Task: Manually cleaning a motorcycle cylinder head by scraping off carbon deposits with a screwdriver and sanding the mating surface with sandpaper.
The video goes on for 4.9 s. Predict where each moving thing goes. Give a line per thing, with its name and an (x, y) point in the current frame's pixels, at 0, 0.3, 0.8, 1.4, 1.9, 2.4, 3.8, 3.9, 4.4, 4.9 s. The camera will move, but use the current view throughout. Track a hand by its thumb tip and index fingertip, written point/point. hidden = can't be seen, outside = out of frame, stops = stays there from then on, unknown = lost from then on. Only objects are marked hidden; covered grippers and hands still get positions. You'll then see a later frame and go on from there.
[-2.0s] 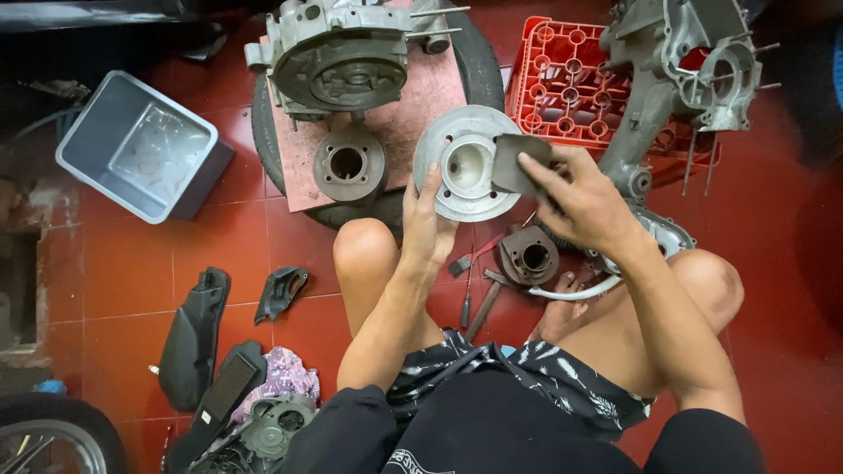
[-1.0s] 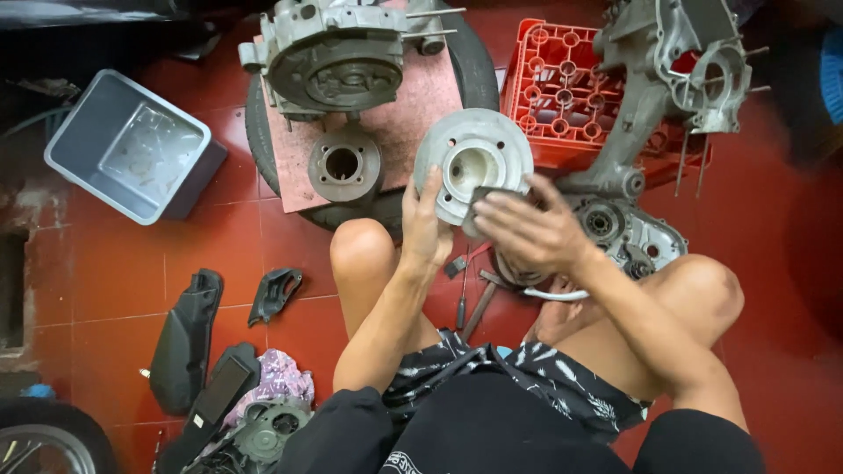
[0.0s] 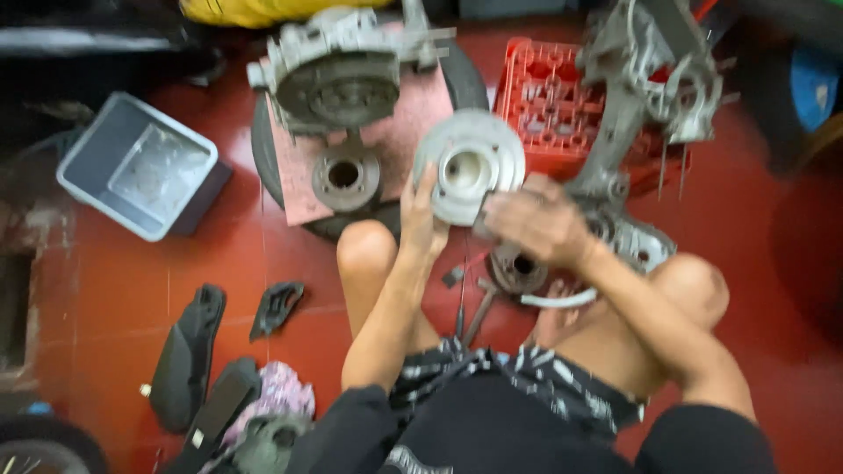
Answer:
round silver cylinder head: (469, 169) (471, 174) (468, 169) (433, 185) (424, 197) (422, 200) (419, 192) stops
dark folded sandpaper: (495, 216) (505, 217) (499, 206) (462, 174) (445, 203) (438, 214) (444, 202) stops
left hand: (431, 167)/(427, 154) (435, 173)/(432, 158) (438, 162)/(434, 154) (412, 166)/(396, 176) (412, 177)/(399, 174) (403, 179)/(397, 175) (400, 176)/(388, 184) stops
right hand: (504, 218)/(481, 215) (510, 229)/(491, 223) (510, 207)/(488, 203) (467, 177)/(460, 169) (449, 210)/(441, 198) (439, 220)/(426, 210) (446, 208)/(436, 204) stops

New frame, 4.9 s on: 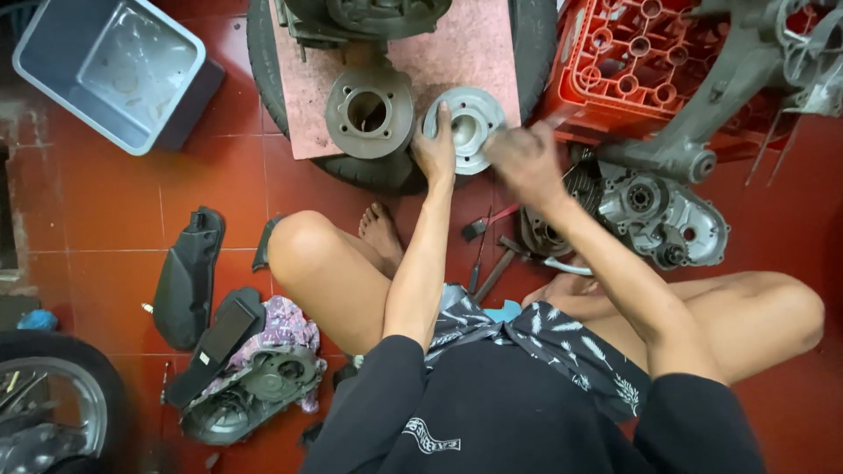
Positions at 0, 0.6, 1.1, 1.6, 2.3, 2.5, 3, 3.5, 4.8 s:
dark folded sandpaper: (498, 144) (495, 156) (497, 156) (501, 146) (494, 156) (502, 138) (513, 130) (510, 131) (506, 130)
left hand: (447, 104)/(429, 112) (454, 105)/(435, 107) (457, 106)/(438, 104) (464, 104)/(441, 101) (468, 94)/(453, 87) (471, 90)/(457, 89) (471, 84)/(455, 82) (470, 84)/(452, 79) (471, 91)/(456, 88)
right hand: (493, 153)/(482, 145) (493, 169)/(480, 163) (502, 164)/(484, 164) (501, 162)/(488, 158) (492, 173)/(476, 164) (499, 161)/(487, 142) (505, 141)/(495, 125) (502, 139)/(495, 127) (502, 145)/(491, 139)

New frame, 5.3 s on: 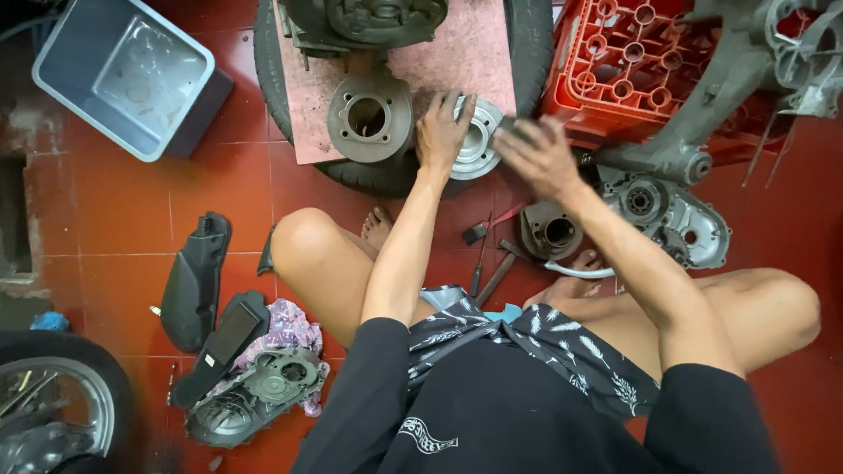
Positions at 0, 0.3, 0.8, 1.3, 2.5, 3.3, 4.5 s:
dark folded sandpaper: (508, 133) (498, 143) (488, 149) (499, 136) (484, 154) (493, 133) (507, 116)
left hand: (478, 101)/(463, 95) (467, 105)/(449, 73) (453, 100)/(443, 92) (469, 92)/(457, 85) (464, 83)/(453, 80) (465, 86)/(454, 83) (459, 91)/(450, 92)
right hand: (503, 148)/(493, 139) (499, 164)/(483, 148) (487, 168)/(475, 148) (502, 147)/(487, 136) (479, 171)/(471, 154) (489, 160)/(480, 133) (494, 128)/(491, 106)

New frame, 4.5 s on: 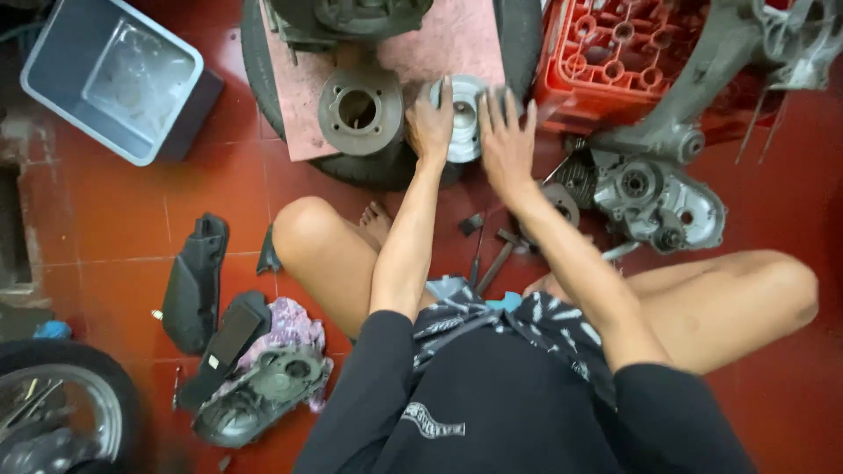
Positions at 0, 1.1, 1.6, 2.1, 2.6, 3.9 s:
round silver cylinder head: (456, 118) (462, 118) (460, 121) (460, 117) (460, 136) (462, 127)
dark folded sandpaper: (497, 105) (487, 127) (489, 110) (489, 112) (490, 126) (478, 146)
left hand: (447, 82)/(439, 84) (458, 81)/(450, 77) (461, 82)/(452, 78) (464, 77)/(453, 76) (461, 97)/(447, 92) (465, 88)/(455, 84)
right hand: (485, 118)/(481, 96) (487, 148)/(471, 133) (486, 136)/(476, 117) (488, 136)/(470, 120) (493, 151)/(472, 133) (484, 165)/(463, 151)

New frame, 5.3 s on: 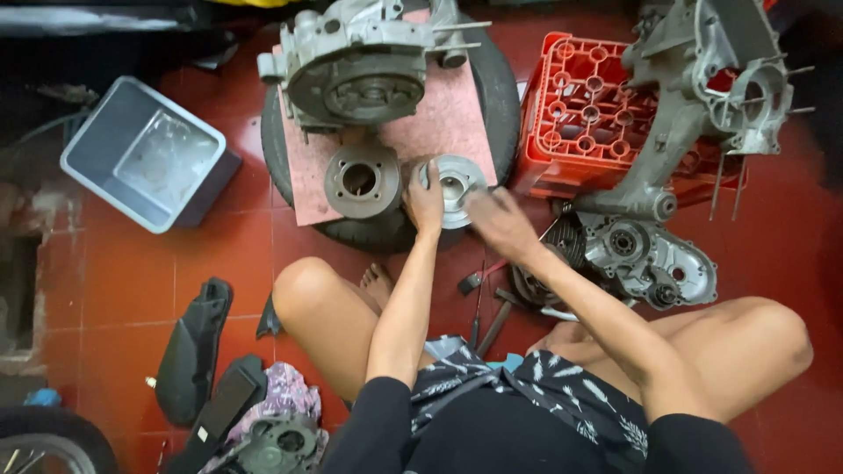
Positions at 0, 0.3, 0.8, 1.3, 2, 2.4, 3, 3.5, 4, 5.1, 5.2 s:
dark folded sandpaper: (479, 200) (469, 205) (483, 180) (479, 185) (478, 199) (471, 209) (469, 204) (474, 198) stops
right hand: (478, 214)/(462, 203) (476, 227)/(455, 215) (485, 201)/(466, 187) (461, 224)/(467, 184) (463, 241)/(465, 196) (458, 258)/(458, 214) (462, 234)/(456, 209) (469, 217)/(464, 203) (465, 216)/(462, 196) stops

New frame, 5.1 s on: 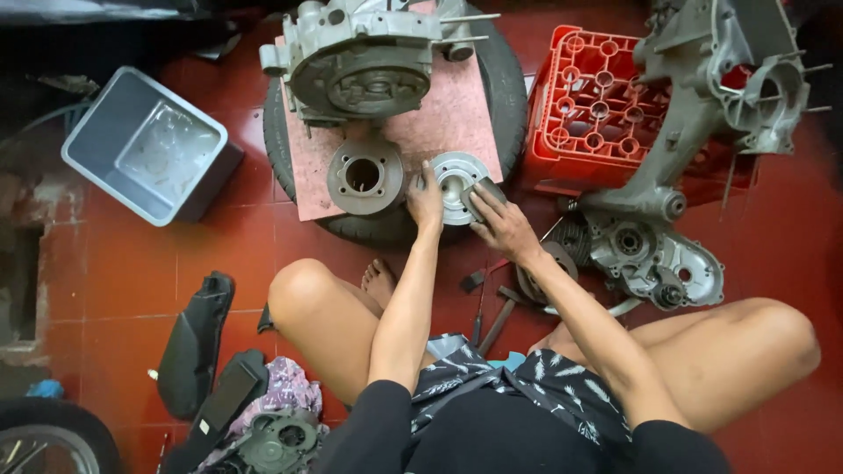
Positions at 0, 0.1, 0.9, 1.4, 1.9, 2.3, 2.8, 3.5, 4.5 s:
right hand: (469, 223)/(469, 193) (469, 218)/(470, 192) (487, 203)/(480, 181) (492, 206)/(482, 189) (490, 207)/(480, 188) (479, 223)/(468, 209) (482, 216)/(469, 201) (493, 199)/(482, 179) (487, 207)/(466, 192)

